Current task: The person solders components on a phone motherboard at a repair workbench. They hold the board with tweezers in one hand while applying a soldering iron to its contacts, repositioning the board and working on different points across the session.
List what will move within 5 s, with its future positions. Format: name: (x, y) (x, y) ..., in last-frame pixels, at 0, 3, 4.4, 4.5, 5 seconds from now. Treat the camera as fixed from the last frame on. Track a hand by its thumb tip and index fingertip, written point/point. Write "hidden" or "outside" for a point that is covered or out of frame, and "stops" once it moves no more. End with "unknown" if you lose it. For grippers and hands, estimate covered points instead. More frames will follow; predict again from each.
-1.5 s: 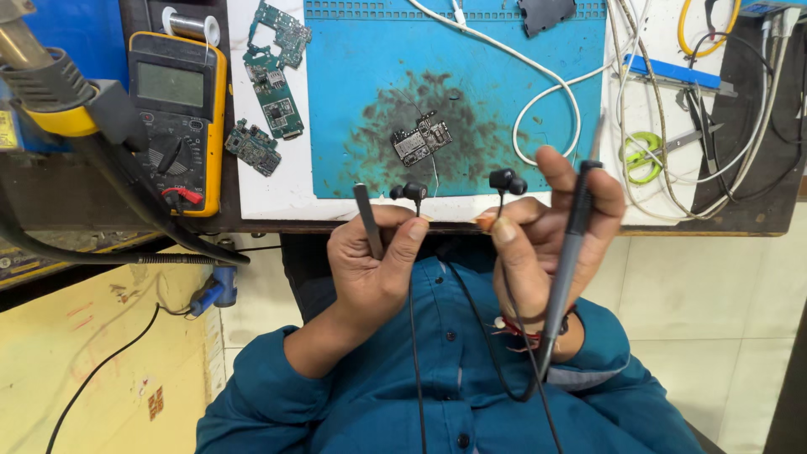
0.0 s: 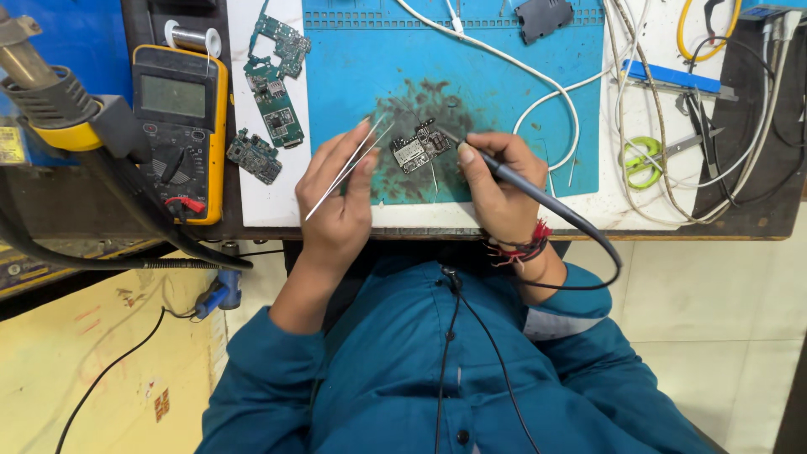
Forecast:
grey soldering iron: (520, 183) (504, 194) stops
metal tweezers: (344, 173) hidden (372, 152) stops
left hand: (371, 157)/(366, 126) outside (410, 149)/(401, 144) stops
right hand: (466, 150)/(472, 141) (458, 161)/(466, 157) stops

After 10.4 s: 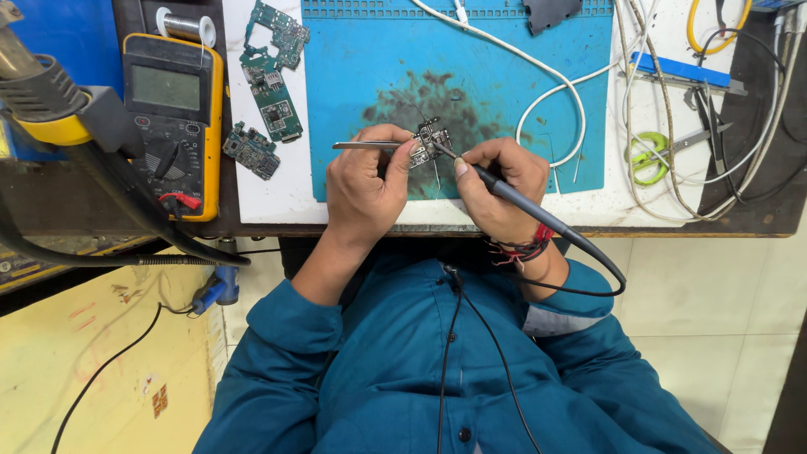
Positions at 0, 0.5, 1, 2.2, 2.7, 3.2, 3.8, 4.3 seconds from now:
grey soldering iron: (507, 192) (508, 192) (508, 193) (509, 193) (511, 195) (490, 191) (458, 192) (512, 192)
metal tweezers: (373, 145) (376, 146) (376, 146) (377, 145) (376, 145) (363, 148) (351, 146) (365, 141)
left hand: (414, 143)/(405, 143) (414, 142)/(406, 141) (416, 143)/(407, 141) (416, 142)/(407, 140) (416, 143)/(407, 141) (408, 142)/(400, 137) (400, 140)/(389, 133) (409, 139)/(401, 135)
right hand: (462, 159)/(471, 160) (463, 160)/(472, 160) (464, 161)/(472, 161) (464, 160)/(474, 161) (465, 163)/(475, 164) (459, 156)/(462, 123) (428, 165)/(443, 129) (464, 160)/(473, 148)

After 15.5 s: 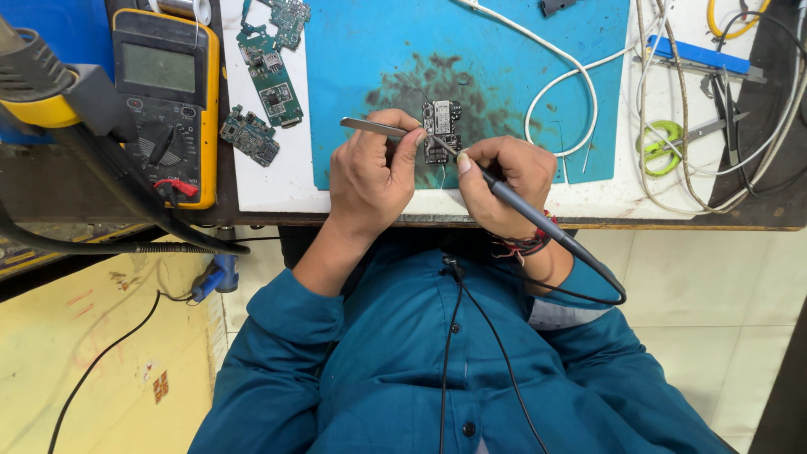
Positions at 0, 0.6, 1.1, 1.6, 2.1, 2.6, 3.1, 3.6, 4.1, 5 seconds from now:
grey soldering iron: (504, 193) (505, 196) (505, 197) (507, 198) (508, 198) (509, 201) (509, 203) (518, 202) (456, 172) (509, 213)
metal tweezers: (381, 129) (381, 127) (381, 128) (380, 128) (380, 127) (389, 132) (387, 131) (387, 131) (339, 132) (392, 138)
left hand: (422, 129)/(411, 126) (422, 128)/(411, 127) (422, 128)/(411, 127) (422, 128)/(411, 127) (422, 128)/(410, 127) (427, 134)/(416, 132) (427, 134)/(416, 132) (427, 133)/(416, 131) (389, 125)/(379, 119) (432, 137)/(422, 134)
right hand: (466, 158)/(473, 159) (465, 161)/(473, 163) (464, 163)/(471, 164) (468, 165)/(475, 166) (470, 163)/(478, 166) (470, 165)/(478, 168) (471, 165)/(479, 167) (476, 155)/(482, 154) (424, 152)/(450, 94) (469, 176)/(479, 170)

